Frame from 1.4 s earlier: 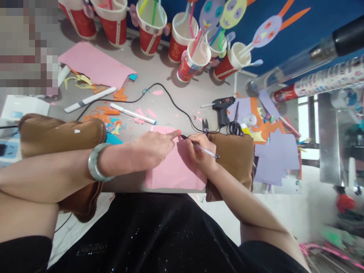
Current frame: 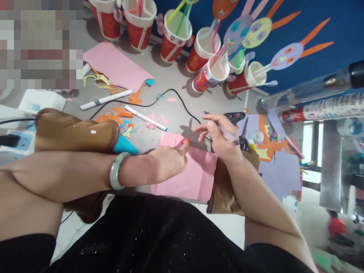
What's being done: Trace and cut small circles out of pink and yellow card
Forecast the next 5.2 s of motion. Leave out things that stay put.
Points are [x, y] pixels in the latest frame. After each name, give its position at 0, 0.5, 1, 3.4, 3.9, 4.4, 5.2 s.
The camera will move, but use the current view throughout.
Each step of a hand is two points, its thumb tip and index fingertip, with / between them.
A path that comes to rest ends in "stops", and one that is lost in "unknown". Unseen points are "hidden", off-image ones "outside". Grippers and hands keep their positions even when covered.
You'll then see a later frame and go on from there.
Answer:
clear ballpoint pen with black grip: [226, 133] [210, 139] [246, 126] [290, 185] [295, 164] [289, 158] [283, 156]
small red cap: [185, 142] [195, 137] [228, 128] hidden hidden hidden hidden
left hand: [172, 156]/[176, 154] [185, 169]/[180, 165] [178, 175]/[170, 172] outside [179, 178]/[178, 183] [184, 178]/[189, 168] [185, 179]/[188, 166]
right hand: [204, 123]/[198, 125] [197, 139]/[195, 137] [225, 127]/[228, 124] [274, 172]/[277, 170] [274, 158]/[289, 161] [269, 152]/[281, 155] [265, 152]/[277, 153]

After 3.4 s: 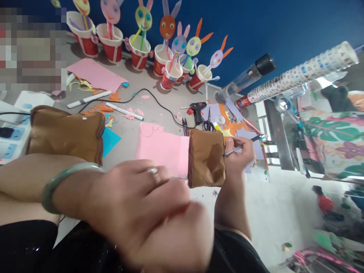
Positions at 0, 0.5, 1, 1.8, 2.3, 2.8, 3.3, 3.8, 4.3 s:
clear ballpoint pen with black grip: [242, 146] [250, 136] [246, 133] [241, 131] [243, 132] [262, 133] [248, 132] [191, 121] [216, 110]
pink card with traced circles: [163, 152] [163, 152] [163, 152] [163, 152] [163, 152] [163, 152] [163, 152] [148, 158] [149, 160]
yellow card with scalloped edge: [226, 133] [226, 133] [226, 133] [226, 133] [230, 130] [253, 117] [216, 109] [161, 115] [186, 97]
left hand: [138, 218]/[153, 208] [160, 158]/[160, 163] [166, 159]/[169, 150] [166, 160]/[168, 149] [165, 158]/[168, 149] [164, 156]/[165, 149] [160, 151]/[160, 152] [157, 146]/[162, 149] [159, 145]/[161, 145]
right hand: [230, 139]/[232, 139] [237, 135]/[246, 135] [233, 131]/[240, 132] [229, 132]/[236, 130] [232, 132]/[240, 129] [246, 124]/[254, 121] [230, 125]/[237, 124] [176, 119]/[185, 116] [202, 107]/[209, 105]

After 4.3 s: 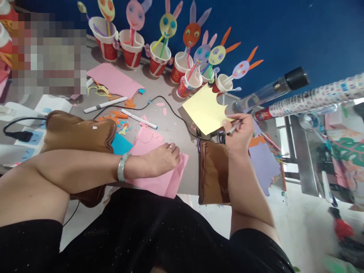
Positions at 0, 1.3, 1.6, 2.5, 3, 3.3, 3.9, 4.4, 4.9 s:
clear ballpoint pen with black grip: [237, 125] [214, 119] [210, 117] [181, 127] [184, 122] [185, 121] [187, 120] [188, 120] [184, 121]
small red cap: hidden [206, 121] [204, 122] [175, 127] [174, 124] [175, 122] [177, 122] [178, 121] [177, 124]
pink card with traced circles: [159, 171] [153, 177] [149, 179] [155, 175] [155, 175] [155, 175] [155, 175] [156, 174] [154, 172]
yellow card with scalloped edge: [205, 110] [181, 139] stops
left hand: [171, 156]/[172, 156] [172, 167]/[174, 146] [168, 163]/[168, 147] [172, 166]/[175, 144] [173, 166]/[175, 143] [174, 156]/[177, 153] [172, 169]/[174, 152] [179, 155]/[181, 157] [173, 156]/[172, 138]
right hand: [220, 120]/[229, 118] [206, 123]/[205, 119] [204, 123]/[202, 119] [170, 130]/[172, 125] [170, 127]/[175, 121] [171, 124]/[177, 120] [171, 124]/[179, 118] [173, 124]/[179, 117] [176, 128]/[175, 123]

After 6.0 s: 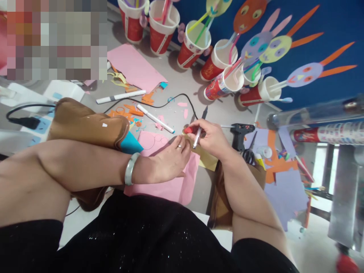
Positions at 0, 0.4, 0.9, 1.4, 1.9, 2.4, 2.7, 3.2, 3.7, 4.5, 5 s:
left hand: [184, 171]/[191, 142] [183, 171]/[191, 142] [184, 169]/[191, 142] [185, 169]/[191, 142] [188, 165]/[190, 146] [188, 164]/[190, 145] [186, 161]/[192, 148] [186, 161]/[192, 148] [185, 161]/[192, 147] stops

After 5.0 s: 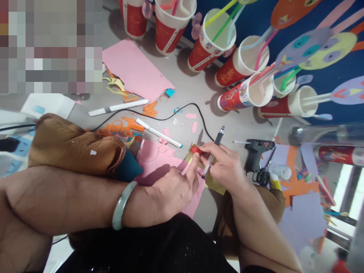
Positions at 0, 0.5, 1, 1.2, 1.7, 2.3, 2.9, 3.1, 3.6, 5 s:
clear ballpoint pen with black grip: [213, 152] [213, 152] [213, 151] [213, 151] [213, 151] [212, 152] [234, 157] [245, 148] [206, 134] [229, 155]
left hand: [186, 182]/[197, 168] [185, 179]/[197, 168] [185, 178]/[193, 166] [186, 178]/[195, 166] [185, 177]/[196, 164] [185, 179]/[196, 169] [184, 176]/[198, 167] [188, 178]/[198, 168] [187, 179]/[190, 173] [188, 175]/[197, 167]
right hand: [199, 153]/[196, 152] [199, 153]/[197, 154] [199, 151]/[195, 150] [199, 150]/[195, 150] [198, 151]/[195, 150] [196, 151]/[195, 151] [217, 147]/[207, 135] [223, 139]/[210, 132] [194, 139]/[198, 139] [202, 149]/[208, 152]

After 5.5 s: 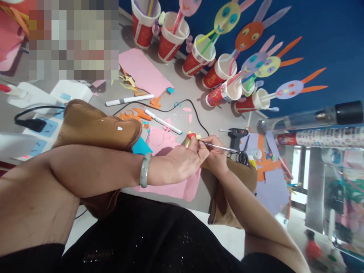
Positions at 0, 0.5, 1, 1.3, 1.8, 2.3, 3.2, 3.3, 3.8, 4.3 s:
clear ballpoint pen with black grip: [219, 147] [213, 160] [209, 161] [213, 160] [220, 140] [216, 122] [199, 112] [199, 113] [196, 114] [200, 121]
left hand: [192, 153]/[201, 143] [188, 153]/[196, 151] [188, 153]/[197, 148] [188, 152]/[197, 148] [187, 153]/[200, 145] [190, 154]/[196, 153] [190, 154]/[194, 154] stops
right hand: [196, 142]/[198, 144] [194, 148]/[193, 146] [194, 149]/[191, 147] [195, 149]/[193, 147] [200, 136]/[202, 138] [194, 127]/[200, 128] [191, 130]/[190, 130] [191, 131]/[190, 131] [190, 131]/[189, 131] [192, 128]/[194, 127]

